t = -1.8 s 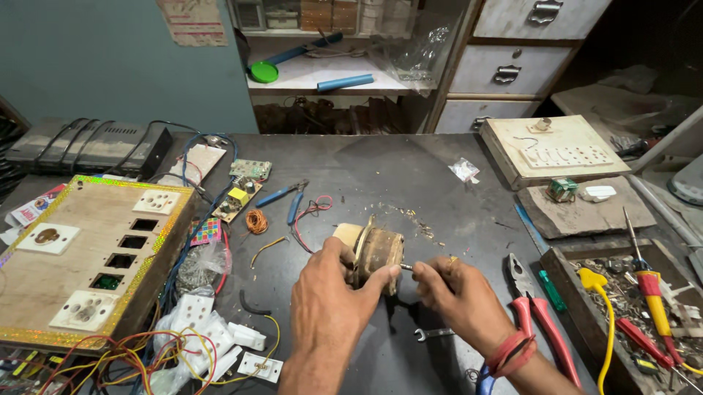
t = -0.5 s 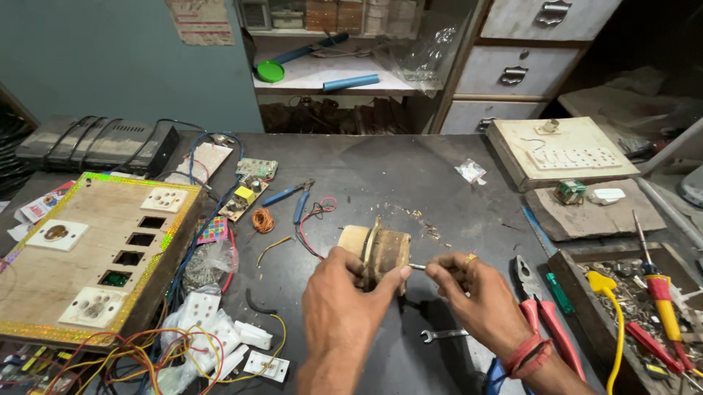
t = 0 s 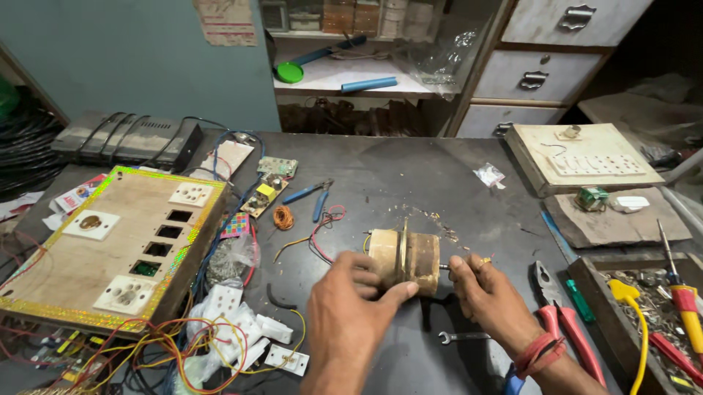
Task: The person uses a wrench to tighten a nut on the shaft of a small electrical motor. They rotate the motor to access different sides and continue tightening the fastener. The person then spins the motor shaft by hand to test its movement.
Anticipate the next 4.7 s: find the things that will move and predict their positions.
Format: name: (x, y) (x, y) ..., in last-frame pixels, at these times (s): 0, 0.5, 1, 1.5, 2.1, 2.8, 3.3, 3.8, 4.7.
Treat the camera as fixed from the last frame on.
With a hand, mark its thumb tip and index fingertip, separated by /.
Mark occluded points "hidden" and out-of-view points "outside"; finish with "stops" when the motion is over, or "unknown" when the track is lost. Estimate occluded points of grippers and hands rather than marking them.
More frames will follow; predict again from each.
red-handled pliers: (558, 316) (558, 316) (558, 316) (553, 315) (556, 311) (486, 316) (556, 306) (582, 306) (582, 306)
left hand: (411, 290)/(366, 274) (414, 278)/(378, 270) (420, 271)/(381, 265) (422, 264)/(378, 265) (423, 263)/(369, 262) (420, 264)/(369, 263) (421, 265)/(372, 266) (420, 269)/(369, 261) (423, 273)/(372, 265)
right hand: (453, 262)/(452, 284) (456, 248)/(465, 286) (498, 277)/(520, 288) (531, 356)/(574, 318) (545, 312)/(523, 313) (472, 339)/(461, 335) (539, 341)/(571, 313) (463, 269)/(462, 272) (464, 260)/(470, 278)

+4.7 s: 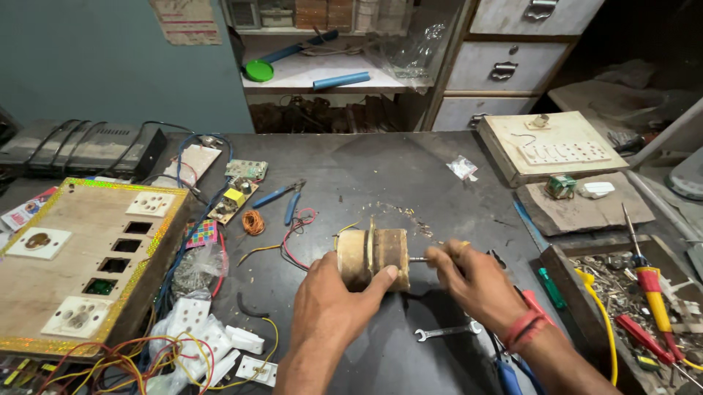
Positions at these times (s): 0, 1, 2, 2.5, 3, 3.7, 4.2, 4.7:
right hand: (435, 257)/(441, 274) (432, 261)/(436, 273) (501, 210)/(478, 266) (431, 262)/(436, 283) (433, 269)/(430, 262) (494, 213)/(481, 281) (430, 259)/(434, 279) (481, 216)/(480, 276)

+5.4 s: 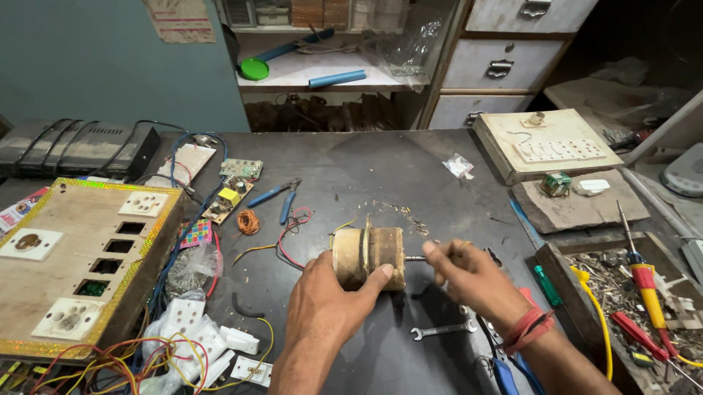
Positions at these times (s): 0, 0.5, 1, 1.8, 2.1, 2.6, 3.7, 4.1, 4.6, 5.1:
small electric motor: (368, 257) (367, 257) (368, 259) (371, 258) (369, 256) (361, 274) (359, 268) stops
small silver wrench: (444, 329) (444, 329) (444, 329) (444, 329) (435, 330) (441, 293) (419, 281) (416, 289) (417, 281) (416, 271)
left hand: (388, 272)/(343, 266) (387, 273)/(342, 268) (387, 272)/(344, 265) (390, 271)/(344, 263) (409, 277)/(338, 240) (353, 301)/(356, 235) (370, 297)/(335, 217) (367, 301)/(337, 218) stops
right hand: (429, 249)/(435, 270) (433, 252)/(438, 280) (421, 254)/(428, 274) (449, 265)/(465, 286) (456, 336)/(445, 312) (455, 313)/(456, 302) (417, 286)/(420, 274) (405, 290)/(415, 284) (401, 279)/(409, 278) (407, 268)/(397, 271)

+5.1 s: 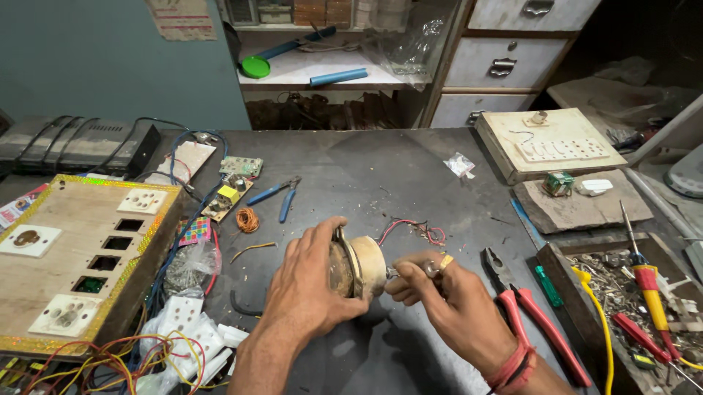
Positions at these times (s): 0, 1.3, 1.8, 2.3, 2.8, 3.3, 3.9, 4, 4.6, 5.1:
small electric motor: (356, 268) (360, 271) (375, 276) (379, 285) (369, 283) (364, 273) stops
small silver wrench: (415, 271) (445, 235) (435, 235) (443, 240) (435, 278) (424, 270) (419, 287) (421, 285) (414, 251) (456, 228)
left hand: (364, 302)/(341, 216) (365, 306)/(344, 215) (368, 312)/(373, 228) (403, 318)/(378, 244) (376, 324)/(371, 249) (372, 310)/(370, 240) (363, 307)/(343, 213) stops
right hand: (407, 268)/(397, 271) (447, 212)/(435, 241) (425, 236)/(409, 228) (438, 234)/(427, 241) (434, 277)/(433, 287) (422, 270)/(417, 272) (408, 295)/(407, 277) (409, 288)/(406, 274) (407, 253)/(400, 263) (451, 228)/(437, 226)

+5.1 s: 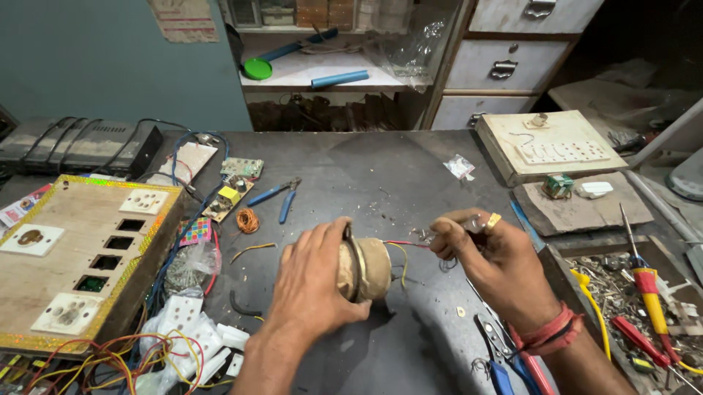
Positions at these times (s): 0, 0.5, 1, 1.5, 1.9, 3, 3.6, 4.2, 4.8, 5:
small electric motor: (360, 269) (369, 273) (358, 277) (359, 279) (364, 282) (358, 279) (346, 281) (354, 279) (346, 282) (343, 284)
small silver wrench: (453, 229) (442, 232) (416, 271) (413, 277) (398, 264) (422, 299) (415, 322) (429, 276) (416, 266) (423, 261)
left hand: (362, 307)/(343, 214) (386, 306)/(372, 253) (365, 314)/(360, 235) (361, 317)/(365, 244) (364, 319)/(369, 253) (360, 317)/(366, 247) (352, 316)/(354, 249) (370, 331)/(348, 215) (302, 288)/(292, 287) (299, 292)/(290, 288)
right hand: (448, 229)/(435, 227) (438, 236)/(431, 239) (411, 275)/(407, 280) (411, 280)/(404, 276) (392, 243)/(392, 266) (412, 301)/(419, 296) (388, 320)/(404, 306) (400, 283)/(408, 271) (409, 281)/(408, 286) (415, 273)/(415, 274)

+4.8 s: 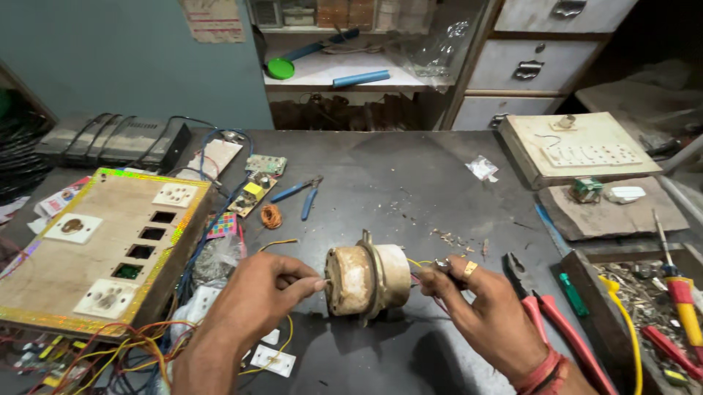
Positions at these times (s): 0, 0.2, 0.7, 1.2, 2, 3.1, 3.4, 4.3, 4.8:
small silver wrench: (437, 267) (444, 262) (450, 258) (452, 259) (442, 259) (431, 274) (433, 274) (408, 308) (426, 302)
left hand: (324, 283)/(313, 282) (321, 288)/(311, 283) (306, 258)/(287, 287) (318, 289)/(306, 290) (317, 279)/(299, 289) (325, 251)/(308, 230) (375, 325)/(353, 233) (387, 318)/(354, 239) (335, 297)/(308, 247)
right hand: (430, 281)/(428, 286) (436, 273)/(435, 274) (439, 268)/(433, 265) (437, 261)/(432, 266) (435, 260)/(431, 261) (423, 266)/(422, 277) (423, 267)/(423, 278) (411, 325)/(409, 321) (422, 325)/(431, 329)

